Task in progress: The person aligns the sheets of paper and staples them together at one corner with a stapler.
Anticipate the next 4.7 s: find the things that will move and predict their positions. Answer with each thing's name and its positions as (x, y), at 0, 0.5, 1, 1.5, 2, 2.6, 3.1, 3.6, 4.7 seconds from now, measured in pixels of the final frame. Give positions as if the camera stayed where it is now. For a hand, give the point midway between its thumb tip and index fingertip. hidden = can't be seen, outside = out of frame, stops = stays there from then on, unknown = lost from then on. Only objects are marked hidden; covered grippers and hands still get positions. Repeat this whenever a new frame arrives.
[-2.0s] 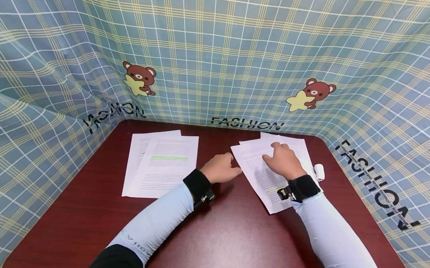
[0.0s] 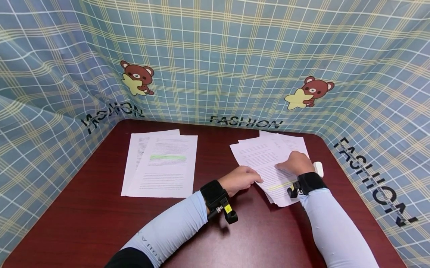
printed sheet with yellow highlight: (267, 172) (269, 171) (268, 171) (269, 169) (269, 169) (264, 164) (254, 161) (243, 165) (227, 186)
left hand: (263, 181) (259, 175) (259, 175) (259, 176) (254, 173) (247, 163) (232, 160) (217, 164) (202, 185)
right hand: (283, 166) (283, 165) (283, 165) (283, 164) (287, 155) (285, 153) (277, 152) (266, 156) (254, 180)

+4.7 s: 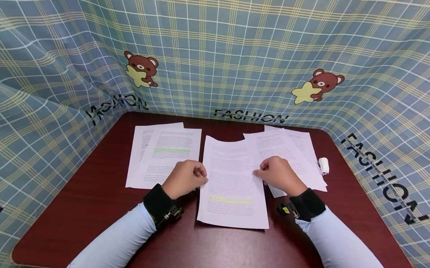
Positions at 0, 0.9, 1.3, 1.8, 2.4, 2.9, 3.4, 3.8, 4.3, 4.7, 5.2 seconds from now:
printed sheet with yellow highlight: (232, 181) (231, 188) stops
left hand: (206, 180) (205, 188) (202, 189) (201, 190) (201, 190) (201, 191) (188, 174) (167, 159) (152, 152) stops
right hand: (258, 175) (259, 185) (258, 186) (258, 186) (257, 186) (257, 186) (242, 170) (222, 162) (209, 156) (205, 156) (198, 155)

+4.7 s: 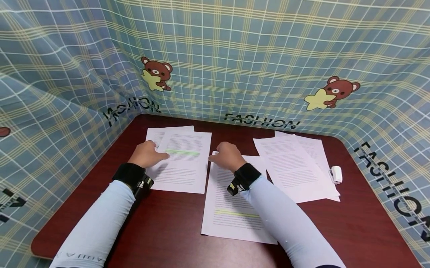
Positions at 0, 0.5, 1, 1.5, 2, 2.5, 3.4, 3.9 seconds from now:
printed sheet with green highlight: (182, 159) (182, 159) (182, 159) (182, 159) (180, 160) (178, 161) (182, 159) (195, 159)
left hand: (161, 152) (161, 152) (162, 151) (164, 152) (158, 144) (157, 146) (160, 145) (170, 146)
right hand: (215, 159) (207, 158) (202, 158) (200, 158) (200, 145) (202, 143) (206, 146) (221, 148)

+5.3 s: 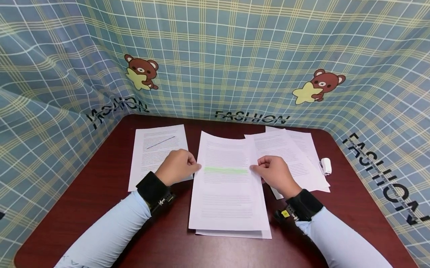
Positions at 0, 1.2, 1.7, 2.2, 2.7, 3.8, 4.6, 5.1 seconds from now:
printed sheet with green highlight: (226, 180) (231, 188) stops
left hand: (196, 169) (200, 178) (200, 178) (200, 179) (201, 180) (198, 180) (181, 169) (156, 156)
right hand: (254, 168) (257, 178) (259, 180) (260, 180) (260, 181) (259, 179) (241, 165) (216, 155)

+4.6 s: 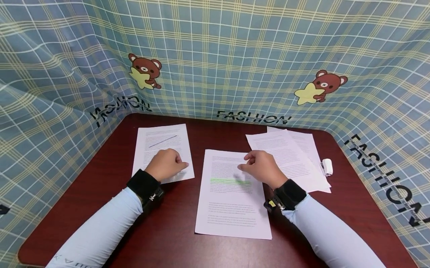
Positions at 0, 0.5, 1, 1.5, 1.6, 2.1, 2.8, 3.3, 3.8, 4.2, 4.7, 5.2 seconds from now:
printed sheet with diagonal blue line: (163, 153) (163, 153) (163, 153) (163, 153) (163, 153) (163, 154) (163, 153) (161, 154) (161, 154) (163, 152) (167, 149) (178, 146)
left hand: (183, 167) (158, 154) (142, 157) (140, 157) (139, 157) (138, 157) (141, 156) (138, 156) (136, 150) (137, 149) (140, 146) (150, 143)
right hand: (242, 165) (218, 154) (201, 152) (189, 157) (187, 158) (186, 156) (183, 155) (182, 152) (185, 146) (187, 144) (193, 141) (206, 139)

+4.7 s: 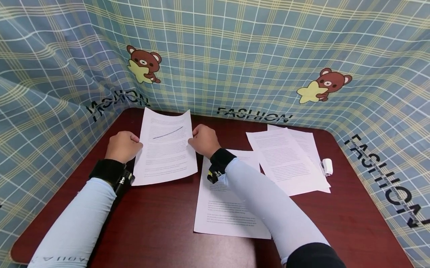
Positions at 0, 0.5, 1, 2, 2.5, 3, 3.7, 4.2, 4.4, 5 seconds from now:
printed sheet with diagonal blue line: (166, 147) (178, 143) (194, 144) (226, 162) (235, 174) (236, 182) (234, 188) stops
left hand: (138, 143) (149, 140) (164, 139) (196, 156) (205, 169) (206, 177) (203, 184) (200, 185) (200, 185) (210, 182)
right hand: (193, 138) (206, 136) (222, 137) (258, 158) (267, 174) (266, 182) (264, 186) (265, 186) (265, 187) (268, 183)

